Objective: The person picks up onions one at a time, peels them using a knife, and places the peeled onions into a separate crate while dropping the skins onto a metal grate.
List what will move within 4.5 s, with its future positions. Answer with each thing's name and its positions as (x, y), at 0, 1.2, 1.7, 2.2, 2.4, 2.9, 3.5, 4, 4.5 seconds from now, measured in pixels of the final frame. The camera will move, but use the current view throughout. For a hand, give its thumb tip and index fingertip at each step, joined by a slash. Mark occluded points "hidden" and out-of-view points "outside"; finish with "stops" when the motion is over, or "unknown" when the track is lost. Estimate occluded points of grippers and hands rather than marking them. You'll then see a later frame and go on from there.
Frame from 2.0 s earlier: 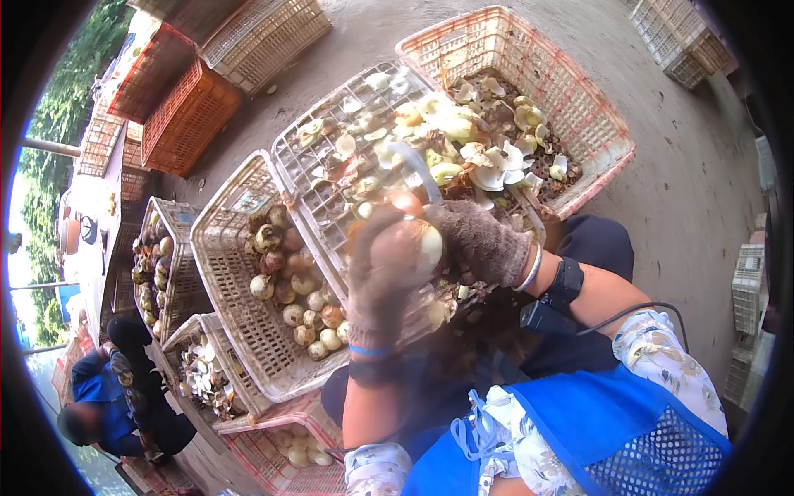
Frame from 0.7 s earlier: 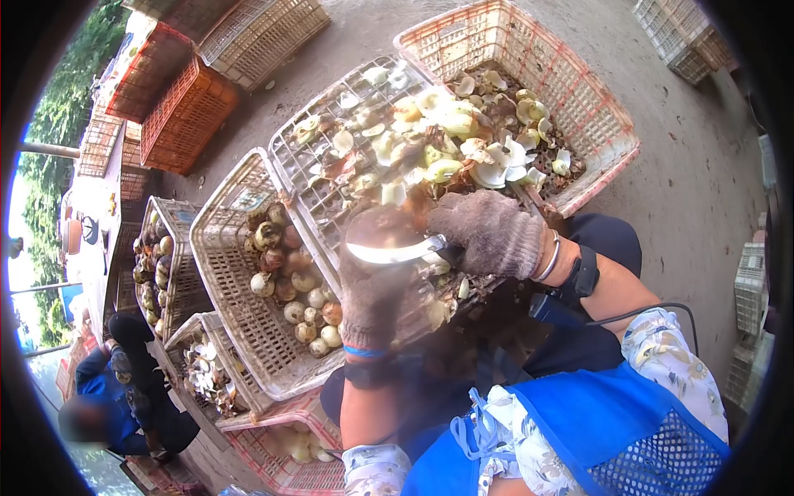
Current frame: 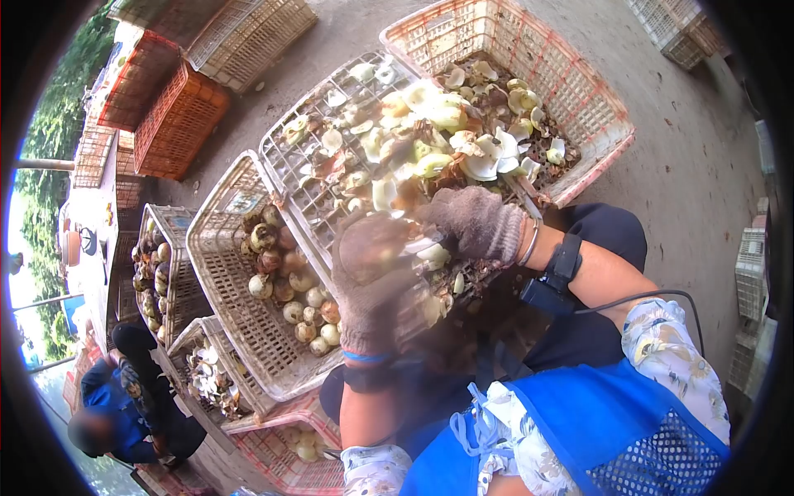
onion: (380, 246) (391, 239) (383, 235) (355, 227) (354, 227) (354, 232) (366, 227) (331, 238) (350, 228)
curved knife with wooden handle: (422, 226) (430, 231) (441, 183) (403, 226) (405, 242) (416, 247) (415, 237) (402, 252) (410, 233)
left hand: (412, 256)/(384, 220) (420, 263)/(406, 239) (418, 257)/(406, 227) (363, 238)/(353, 213) (371, 237)/(357, 208) (384, 247)/(352, 211) (370, 232)/(369, 211) (337, 236)/(349, 218) (381, 224)/(366, 221)
right hand: (439, 237)/(427, 222) (440, 227)/(435, 217) (441, 202)/(454, 188) (407, 254)/(408, 240) (406, 269)/(405, 256) (418, 280)/(419, 263) (418, 255)/(419, 242) (424, 256)/(419, 234) (408, 254)/(416, 241)

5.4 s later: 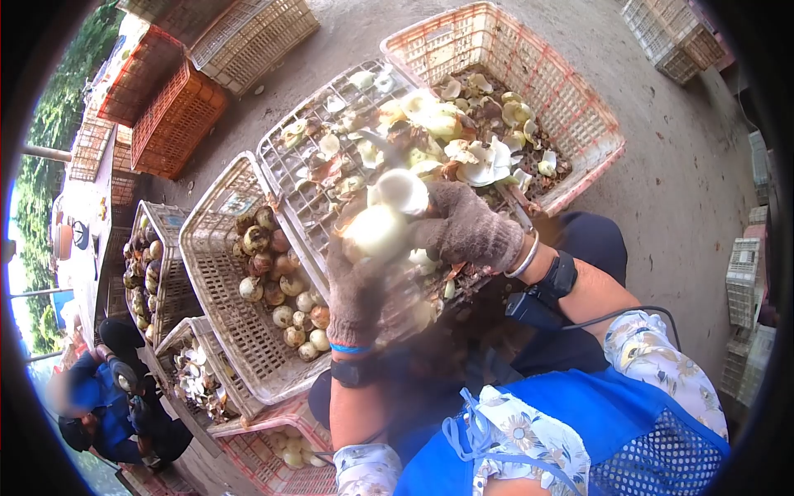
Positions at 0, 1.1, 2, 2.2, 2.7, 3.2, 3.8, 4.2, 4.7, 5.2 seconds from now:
onion: (376, 232) (390, 242) (365, 232) (376, 236) (393, 231) (378, 241) (388, 236) (370, 233) (383, 237) (394, 221)
curved knife with wooden handle: hidden (430, 202) (434, 178) (415, 206) (430, 201) (431, 186) (437, 193) (441, 167) (421, 194) (432, 195)
left hand: (390, 251)/(379, 212) (417, 259)/(381, 216) (402, 256)/(372, 217) (393, 253)/(373, 223) (420, 240)/(389, 206) (410, 245)/(376, 206) (406, 243)/(374, 198) (400, 246)/(381, 213) (407, 240)/(372, 209) (424, 227)/(366, 189)
right hand: (406, 235)/(398, 218) (414, 237)/(399, 214) (418, 206)/(420, 172) (403, 247)/(403, 223) (429, 219)/(424, 202) (413, 223)/(403, 190) (426, 225)/(420, 201) (430, 199)/(422, 187) (416, 247)/(396, 214) (431, 219)/(423, 205)

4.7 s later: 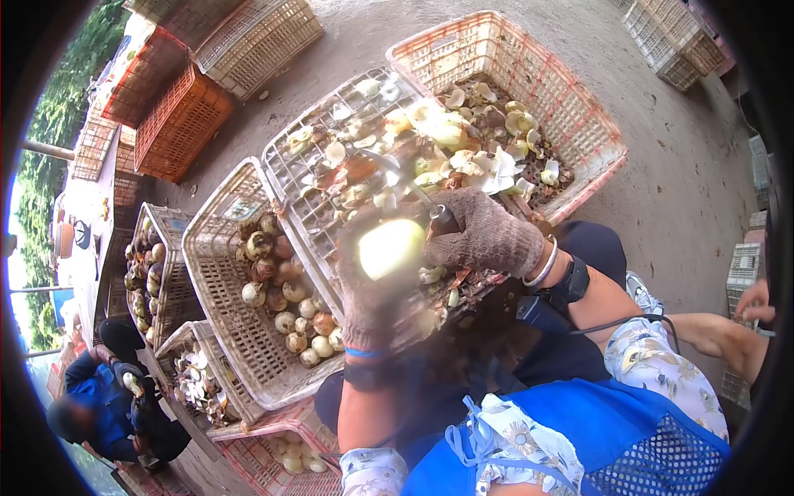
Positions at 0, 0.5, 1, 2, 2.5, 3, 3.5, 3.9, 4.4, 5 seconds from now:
onion: (391, 247) (402, 231) (394, 233) (384, 241) (386, 242) (382, 246) (384, 244) (374, 243) (386, 241) (376, 252)
curved knife with wooden handle: (429, 205) (439, 205) (445, 192) (512, 165) (535, 183) (547, 163) (651, 88) hidden hidden hidden
left hand: (415, 250)/(381, 219) (432, 237)/(374, 199) (417, 243)/(402, 205) (397, 258)/(377, 215) (385, 258)/(375, 218) (382, 258)/(372, 218) (385, 262)/(376, 214) (379, 257)/(372, 211) (428, 250)/(373, 212) (363, 260)/(372, 220)
right hand: (424, 257)/(404, 225) (438, 229)/(430, 215) (439, 215)/(436, 198) (608, 213)/(588, 201) (556, 214)/(564, 196) (567, 192)/(572, 181) (512, 156)/(498, 136) (430, 213)/(430, 220) (415, 252)/(418, 224) (441, 169)/(435, 133)

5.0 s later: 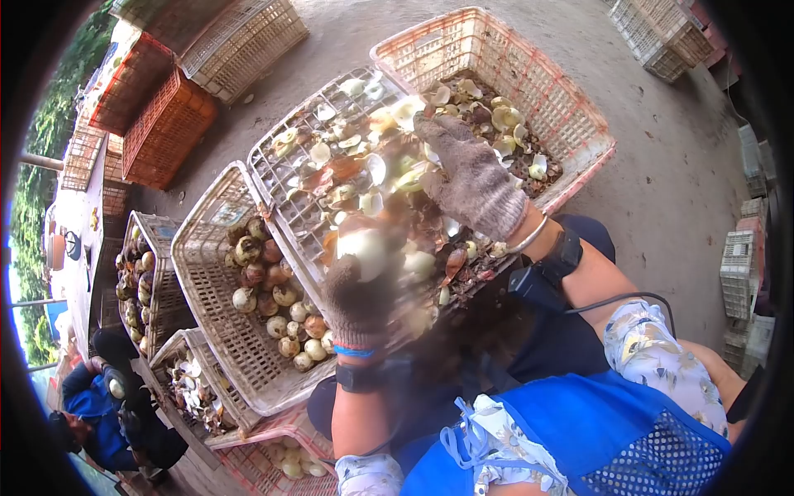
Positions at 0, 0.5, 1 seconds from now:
onion: (362, 252) (386, 254) (352, 269)
left hand: (349, 261)/(357, 220) (417, 263)/(392, 230) (303, 293)/(356, 221)
right hand: (426, 165)/(420, 130) (420, 247)/(400, 232) (423, 181)/(425, 128)

